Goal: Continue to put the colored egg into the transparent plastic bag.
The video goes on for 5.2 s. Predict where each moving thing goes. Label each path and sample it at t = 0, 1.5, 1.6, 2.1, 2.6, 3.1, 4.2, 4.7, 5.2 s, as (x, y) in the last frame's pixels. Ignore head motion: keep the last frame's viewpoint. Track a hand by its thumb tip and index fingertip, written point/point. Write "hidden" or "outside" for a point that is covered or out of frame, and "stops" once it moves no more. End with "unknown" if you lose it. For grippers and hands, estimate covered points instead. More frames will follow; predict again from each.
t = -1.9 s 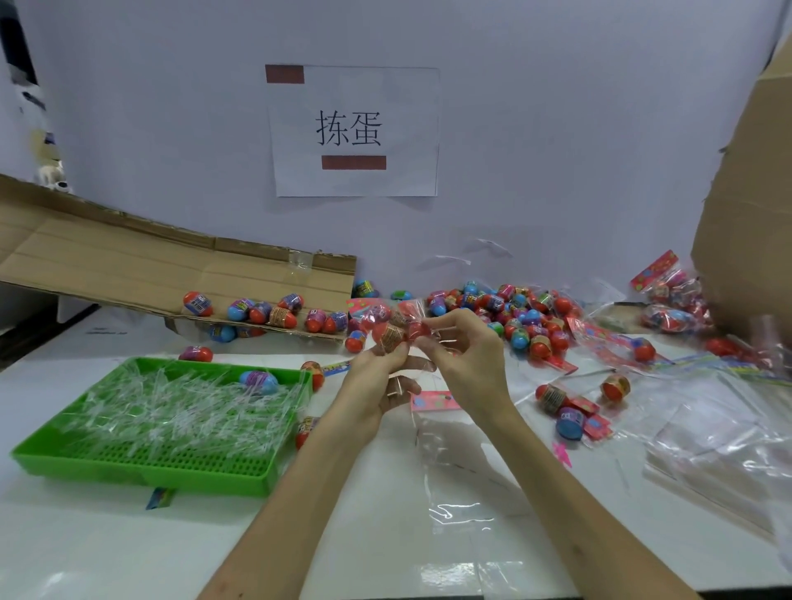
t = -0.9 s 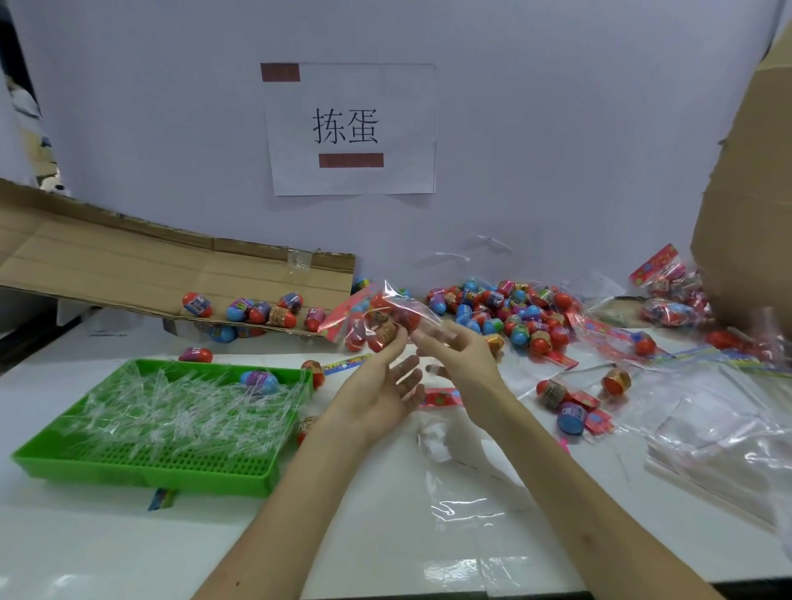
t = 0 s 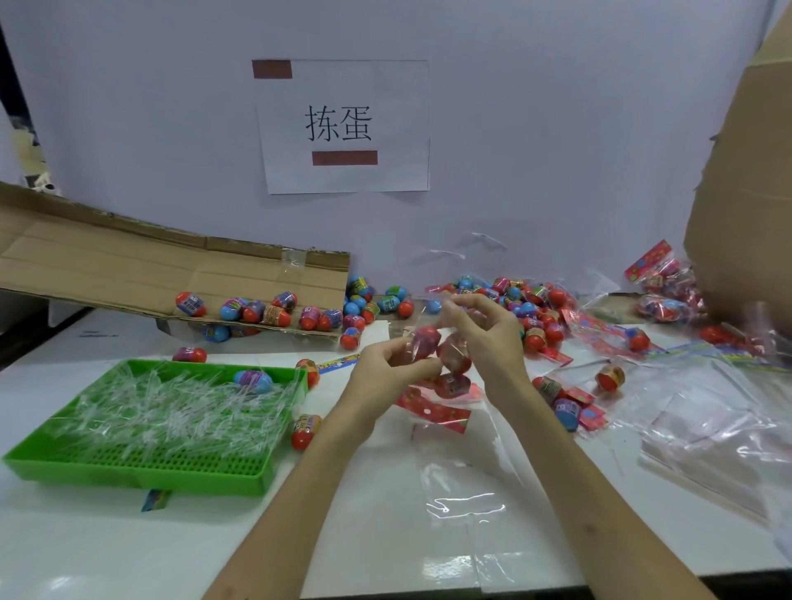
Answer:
clear bag of red eggs: (437, 365) (408, 364) (400, 362) (399, 364) (398, 368) (402, 367) (419, 395) (426, 408) (408, 398)
left hand: (439, 362)/(439, 351) (373, 312)/(384, 307) (368, 312)/(382, 304) (368, 312)/(378, 312) (362, 320)/(371, 319) (347, 312)/(362, 318) (407, 334)/(421, 318) (414, 341)/(430, 330) (377, 332)/(384, 327)
right hand: (443, 303)/(443, 301) (424, 325)/(422, 324) (422, 327)/(419, 325) (424, 324)/(423, 328) (422, 331)/(422, 335) (427, 326)/(426, 333) (410, 331)/(409, 317) (427, 328)/(423, 327) (512, 290)/(503, 294)

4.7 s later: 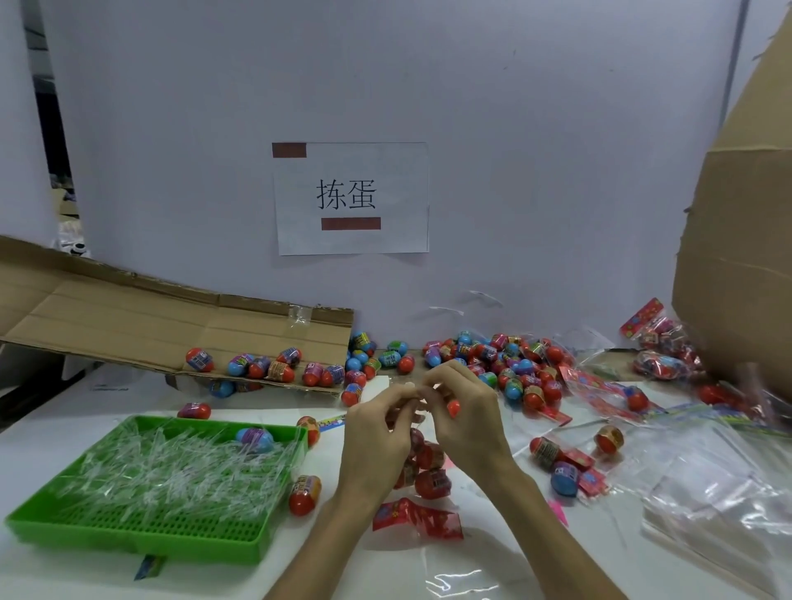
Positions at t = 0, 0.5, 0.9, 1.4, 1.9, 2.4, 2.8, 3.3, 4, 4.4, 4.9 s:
clear bag of red eggs: (423, 470) (407, 458) (397, 463) (402, 462) (403, 458) (400, 439) (405, 432) (410, 423) (411, 408) (423, 405) (419, 410)
left hand: (412, 400)/(427, 390) (376, 391)/(383, 385) (372, 392)/(380, 388) (375, 391)/(383, 388) (377, 386)/(383, 384) (370, 381)/(377, 377) (363, 372)/(368, 371) (359, 367)/(367, 369) (372, 372)/(374, 371) (390, 370)/(396, 359) (392, 377)/(399, 364)
right hand: (424, 388)/(421, 386) (507, 350)/(499, 353) (471, 242)/(465, 255) (463, 348)/(448, 345) (541, 352)/(521, 353) (412, 390)/(405, 384) (433, 387)/(427, 392) (433, 384)/(426, 381) (430, 382)/(428, 379) (445, 378)/(432, 362) (442, 377)/(428, 373)

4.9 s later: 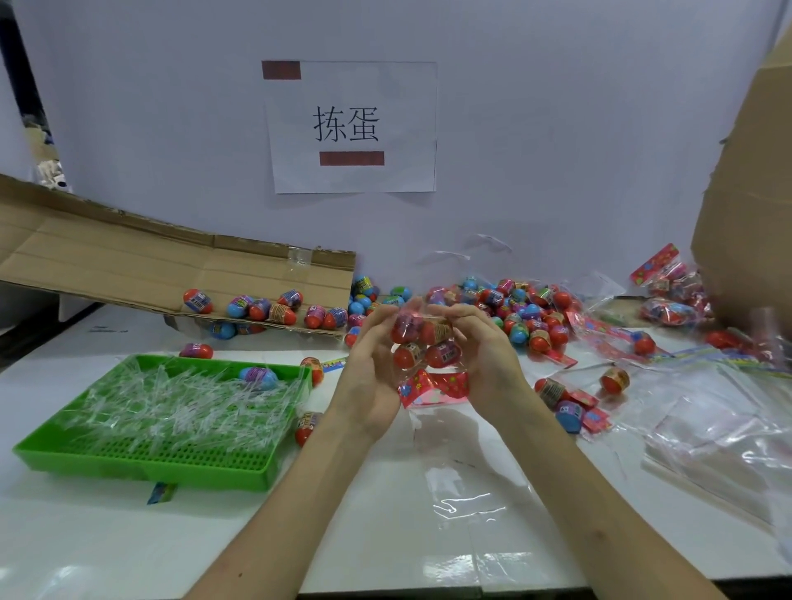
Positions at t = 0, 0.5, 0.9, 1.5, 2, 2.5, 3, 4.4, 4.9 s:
clear bag of red eggs: (426, 350) (431, 357) (438, 361) (420, 342) (414, 362) (420, 360) (421, 359) (432, 342) (429, 330)
left hand: (398, 316)/(406, 303) (398, 321)/(404, 328) (407, 312)/(421, 329) (404, 350)/(394, 316) (399, 351)/(380, 345) (395, 340)/(395, 352) (394, 353)/(392, 362) (409, 337)/(416, 322) (399, 327)/(412, 316)
right hand: (449, 317)/(435, 313) (452, 326)/(453, 327) (457, 323)/(460, 331) (462, 299)/(442, 331) (444, 339)/(438, 348) (438, 340)/(432, 351) (441, 342)/(440, 352) (455, 337)/(458, 324) (449, 347)/(438, 324)

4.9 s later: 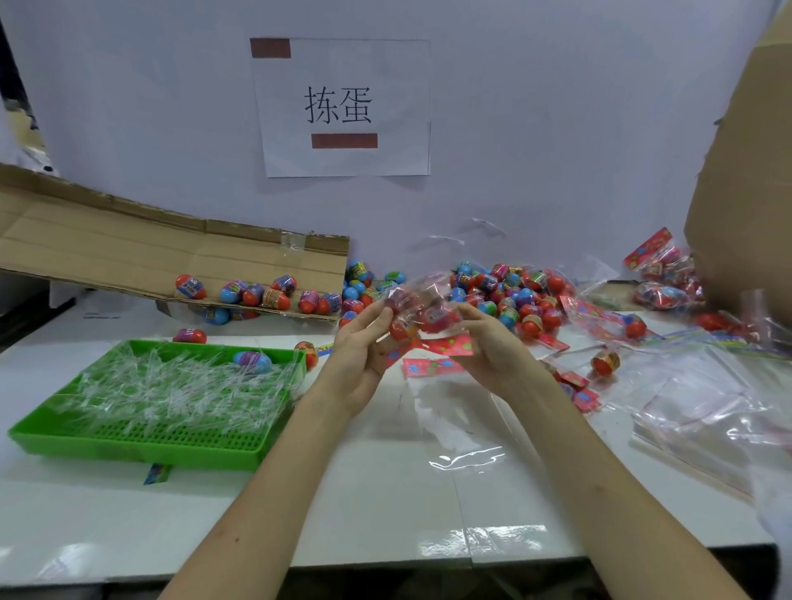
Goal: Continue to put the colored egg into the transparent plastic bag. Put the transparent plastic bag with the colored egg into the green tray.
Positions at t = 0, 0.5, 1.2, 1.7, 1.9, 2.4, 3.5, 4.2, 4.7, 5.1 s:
clear bag of red eggs: (422, 313) (420, 327) (412, 322) (416, 315) (426, 315) (418, 327) (419, 319) (399, 302) (386, 307) (383, 306)
left hand: (392, 310)/(405, 299) (401, 318)/(393, 298) (386, 315)/(382, 320) (392, 308)/(399, 298) (395, 307)/(409, 294) (397, 311)/(393, 290) (395, 312)/(404, 298) (374, 305)/(379, 293) (364, 306)/(372, 297) (360, 305)/(369, 298)
right hand: (443, 331)/(432, 308) (441, 293)/(440, 313) (438, 311)/(442, 320) (442, 306)/(420, 312) (450, 302)/(433, 312) (417, 313)/(439, 292) (448, 314)/(441, 312) (463, 288)/(440, 295) (441, 286)/(427, 303) (529, 269)/(533, 259)

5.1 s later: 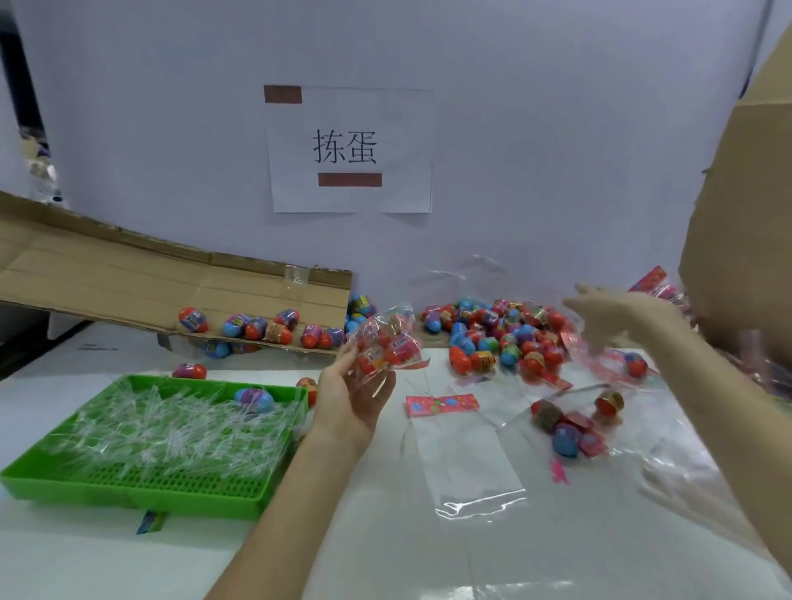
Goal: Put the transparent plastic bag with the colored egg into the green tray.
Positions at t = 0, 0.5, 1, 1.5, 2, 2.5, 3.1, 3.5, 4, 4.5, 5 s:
clear bag of red eggs: (387, 344) (400, 349) (461, 352) (535, 342) (609, 332) stops
clear bag with red header: (460, 454) (460, 454) (460, 454) (460, 454) (460, 454) (455, 448) (397, 354) (394, 346) (433, 318) (350, 359) (320, 367)
red toy egg: (460, 361) (460, 361) (460, 361) (460, 361) (471, 359) (534, 345) hidden hidden hidden hidden hidden
left hand: (364, 341)/(373, 334) (373, 343)/(378, 330) (394, 350)/(397, 347) (390, 353)/(400, 352) (402, 368)/(409, 365) (427, 408)/(417, 376) (372, 354)/(359, 346) (415, 358)/(422, 359) (407, 350)/(396, 358) (368, 354)/(372, 355) (343, 359)/(340, 361)
right hand: (531, 308)/(534, 297) (481, 336)/(471, 330) (486, 324)/(477, 331) (492, 325)/(485, 318) (464, 365)/(463, 349) (517, 350)/(545, 314) (427, 384)/(421, 378) (421, 365)/(423, 374) (455, 338)/(460, 333) (421, 388)/(402, 368) (351, 319)/(382, 306)

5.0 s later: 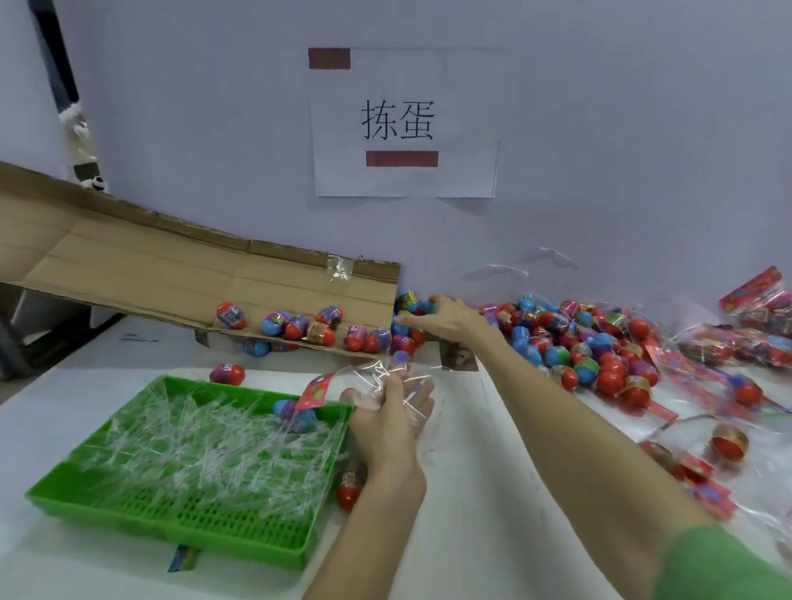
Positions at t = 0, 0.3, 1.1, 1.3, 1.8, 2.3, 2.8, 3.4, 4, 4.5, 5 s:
clear bag with red header: (371, 388) (373, 387) (366, 393) (359, 395) (374, 374) (395, 360) (407, 362) (409, 372) (413, 382) (391, 385) (399, 380)
red egg with pink wrapper: hidden hidden hidden hidden (443, 370) (468, 341) (464, 349) (453, 363) (444, 371) (399, 375) (395, 372)
red egg with purple wrapper: hidden hidden hidden hidden hidden hidden hidden (504, 365) (462, 382) (432, 377) (434, 391)
blue and green egg: hidden hidden hidden hidden (474, 396) (492, 379) (492, 383) (488, 392) (485, 401) (479, 356) (417, 357)
red egg with dark gold wrapper: hidden hidden (447, 380) (466, 397) (504, 492) (525, 471) (528, 462) (535, 476) outside stops
left hand: (394, 371)/(389, 374) (396, 372)/(395, 373) (386, 374)/(381, 369) (391, 365)/(394, 361) (386, 349)/(405, 338) (388, 345)/(421, 326) (384, 341)/(417, 321) (449, 353)/(463, 353) (440, 359)/(470, 362) (433, 363)/(442, 361) (442, 363)/(455, 368)
right hand: (398, 318)/(431, 302) (397, 335)/(406, 335) (402, 361)/(412, 360) (426, 375)/(430, 377) (453, 366)/(447, 356) (478, 346)/(475, 321) (478, 354)/(471, 332) (466, 366)/(473, 360) (465, 371)/(473, 352) (468, 355)/(463, 329) (462, 373)/(447, 367)

